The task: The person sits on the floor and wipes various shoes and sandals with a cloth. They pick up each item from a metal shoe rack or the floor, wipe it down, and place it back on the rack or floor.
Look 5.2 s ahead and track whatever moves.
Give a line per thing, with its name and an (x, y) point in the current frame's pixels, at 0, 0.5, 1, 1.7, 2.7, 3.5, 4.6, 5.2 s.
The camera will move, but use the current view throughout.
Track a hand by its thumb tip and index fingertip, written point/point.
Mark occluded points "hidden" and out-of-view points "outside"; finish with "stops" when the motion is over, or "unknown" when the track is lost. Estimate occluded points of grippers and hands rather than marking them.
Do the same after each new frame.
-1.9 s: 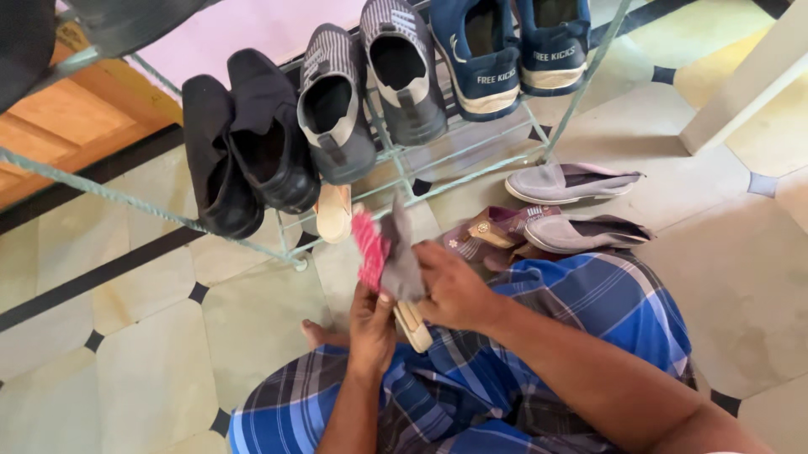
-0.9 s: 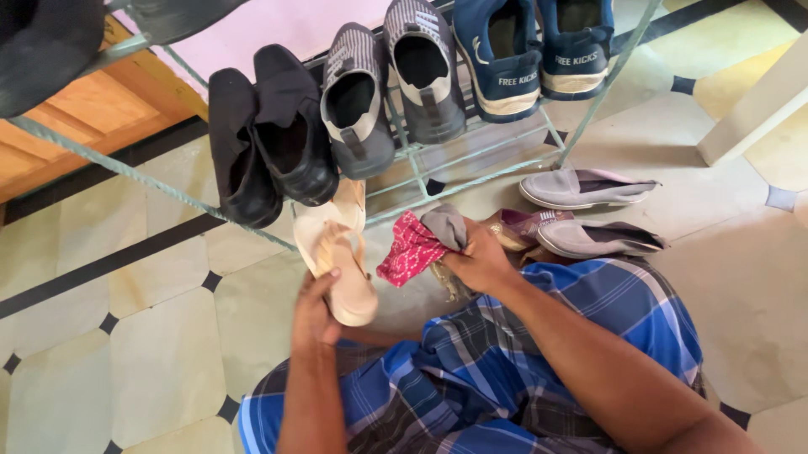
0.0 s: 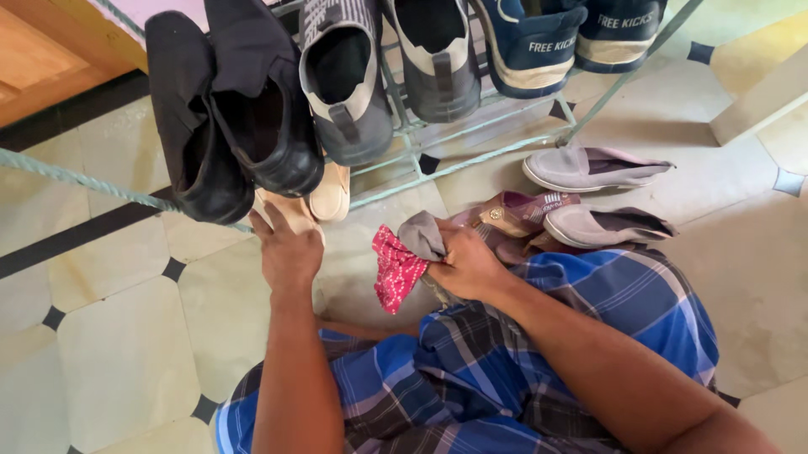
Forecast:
grey and pink cloth: (409, 256) (408, 257) (406, 257) (412, 254) (518, 175) (437, 237) (406, 262) (411, 253)
maroon sandal with tan strap: (508, 216) (508, 216) (508, 216) (508, 216) (506, 221) (467, 305) (435, 338) (437, 328)
left hand: (310, 230)/(265, 205) (310, 249)/(289, 219) (295, 238)/(279, 221) (342, 220)/(326, 196) (455, 220)/(445, 222) (404, 290)/(394, 249) (361, 280)/(402, 253) (373, 278)/(404, 254)
right hand: (425, 260)/(413, 245) (428, 266)/(418, 248) (428, 266)/(417, 248) (440, 263)/(439, 243) (535, 181)/(542, 165) (441, 245)/(439, 230) (438, 292)/(416, 280) (438, 284)/(416, 273)

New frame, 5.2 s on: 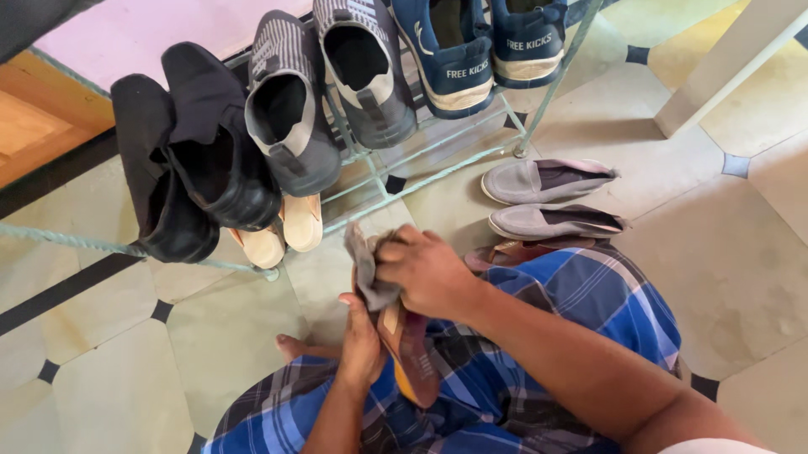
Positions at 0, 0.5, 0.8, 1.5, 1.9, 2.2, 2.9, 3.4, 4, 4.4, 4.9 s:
grey and pink cloth: (371, 270) (394, 215) (397, 258) (393, 247) (386, 289) (374, 299) (380, 302) (379, 303) (356, 332) (354, 338) (395, 306)
maroon sandal with tan strap: (401, 338) (389, 327) (377, 321) (375, 320) (327, 302) (333, 304) (343, 301) (345, 302) (292, 305) (285, 306) (300, 319)
left hand: (343, 297)/(374, 272) (342, 298)/(390, 281) (325, 297)/(381, 281) (316, 298)/(373, 281) (266, 303)/(315, 263) (283, 306)/(323, 268) (302, 298)/(341, 271) (298, 296)/(337, 270) (250, 314)/(290, 269) (240, 312)/(276, 265) (244, 312)/(296, 272)
right hand: (399, 296)/(377, 288) (418, 252)/(400, 233) (416, 277)/(404, 264) (413, 279)/(398, 263) (415, 312)/(403, 289) (386, 343)/(374, 323) (395, 350)/(371, 322) (395, 348)/(369, 327) (402, 367)/(362, 342) (397, 371)/(360, 350) (417, 343)/(383, 301)

